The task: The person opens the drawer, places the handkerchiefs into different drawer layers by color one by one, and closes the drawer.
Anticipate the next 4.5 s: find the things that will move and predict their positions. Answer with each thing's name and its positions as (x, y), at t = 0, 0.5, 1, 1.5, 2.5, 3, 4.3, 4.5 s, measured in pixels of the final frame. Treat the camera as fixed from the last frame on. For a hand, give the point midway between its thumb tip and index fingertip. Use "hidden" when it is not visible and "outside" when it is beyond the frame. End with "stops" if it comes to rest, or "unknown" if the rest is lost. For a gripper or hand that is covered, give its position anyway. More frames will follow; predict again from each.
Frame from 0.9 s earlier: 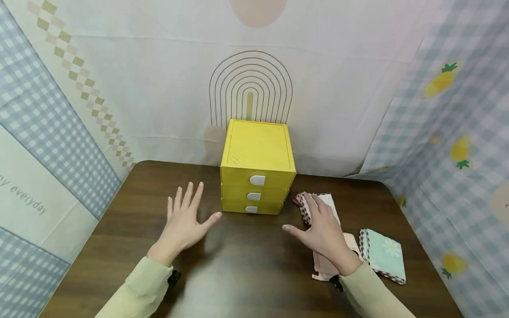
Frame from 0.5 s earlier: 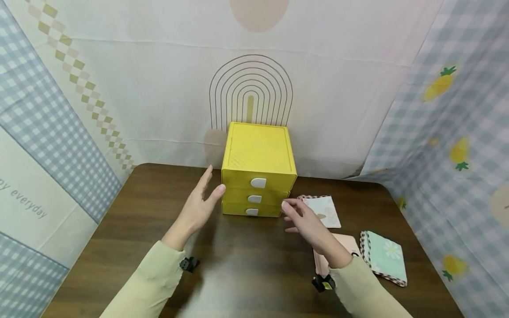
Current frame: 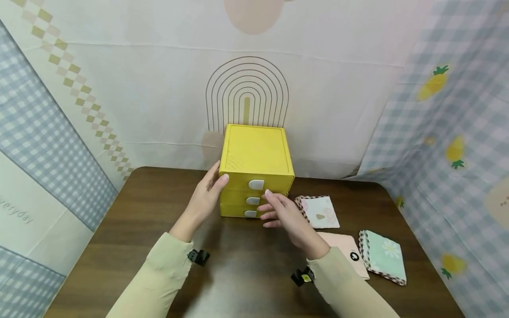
yellow drawer with white handle: (256, 184) (255, 183) (255, 183) (255, 188) (255, 200) (260, 199) (261, 207) (261, 207)
right hand: (266, 195) (256, 184) (254, 185) (254, 190) (254, 213) (260, 211) (313, 217) (325, 206)

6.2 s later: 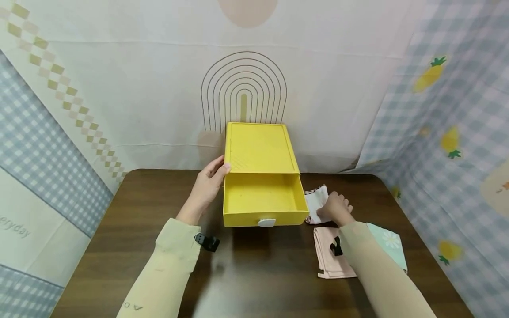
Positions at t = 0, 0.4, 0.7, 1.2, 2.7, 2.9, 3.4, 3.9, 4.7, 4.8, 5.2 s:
yellow drawer with white handle: (265, 206) (265, 206) (265, 206) (265, 206) (265, 206) (265, 206) (265, 206) (265, 206) (262, 218) stops
white handkerchief with checkered trim: (317, 204) (317, 202) (326, 198) (345, 183) (258, 189) (259, 190) (258, 195) (261, 198) stops
right hand: (325, 206) (325, 205) (330, 197) (348, 180) (266, 181) (271, 181) (274, 187) (286, 175) (272, 223) (270, 230) (266, 230)

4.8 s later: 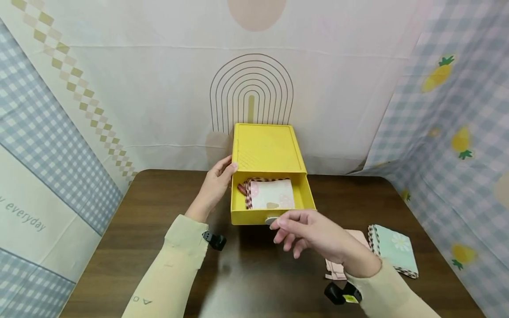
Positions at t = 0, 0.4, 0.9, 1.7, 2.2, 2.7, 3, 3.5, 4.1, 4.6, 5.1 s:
yellow drawer with white handle: (270, 213) (271, 212) (271, 212) (271, 210) (270, 203) (268, 188) (267, 181) stops
right hand: (277, 227) (274, 228) (274, 226) (275, 222) (272, 214) (270, 194) (269, 187) (269, 187) (268, 203) (266, 201) (265, 200)

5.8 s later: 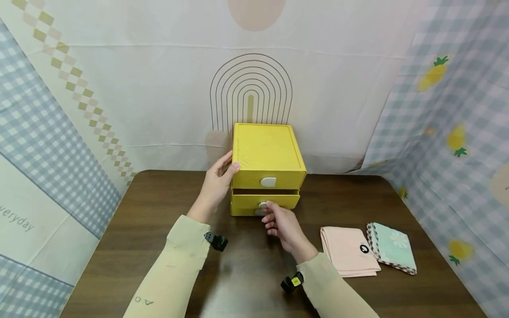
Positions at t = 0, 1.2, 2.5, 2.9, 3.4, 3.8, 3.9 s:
yellow drawer with white handle: (265, 202) (264, 200) (260, 215) (261, 219) stops
right hand: (266, 206) (267, 208) (280, 238) (322, 233) unknown

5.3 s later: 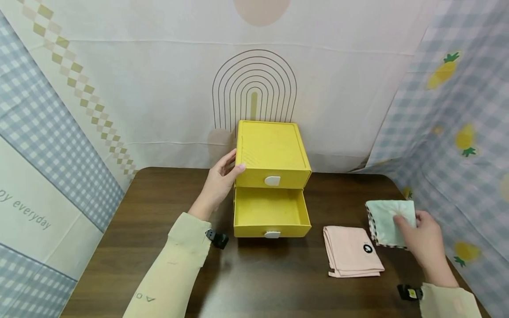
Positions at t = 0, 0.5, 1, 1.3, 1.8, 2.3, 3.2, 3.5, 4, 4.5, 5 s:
yellow drawer with white handle: (271, 220) (271, 220) (271, 220) (271, 220) (271, 220) (271, 220) (271, 220) (271, 220) (271, 220) (275, 234) (274, 232)
mint green handkerchief with daisy: (391, 223) (363, 206) (283, 204) (267, 202) (260, 206) (261, 210) (266, 210) stops
right hand: (402, 216) (370, 198) (292, 191) (274, 190) (266, 197) (276, 207) (282, 209) (280, 206) (280, 210) (276, 241) (275, 240)

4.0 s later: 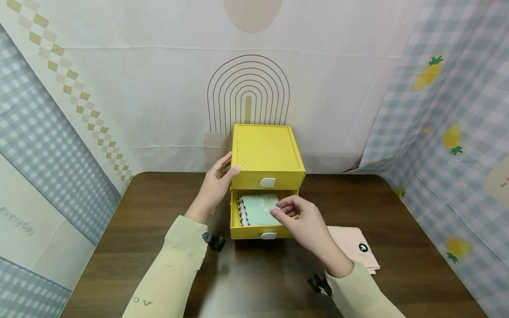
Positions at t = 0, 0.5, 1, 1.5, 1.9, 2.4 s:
yellow drawer with white handle: (266, 229) (268, 228) (268, 228) (267, 226) (267, 225) (266, 216)
right hand: (275, 210) (272, 241) (271, 241) (271, 239) (271, 236) (270, 227)

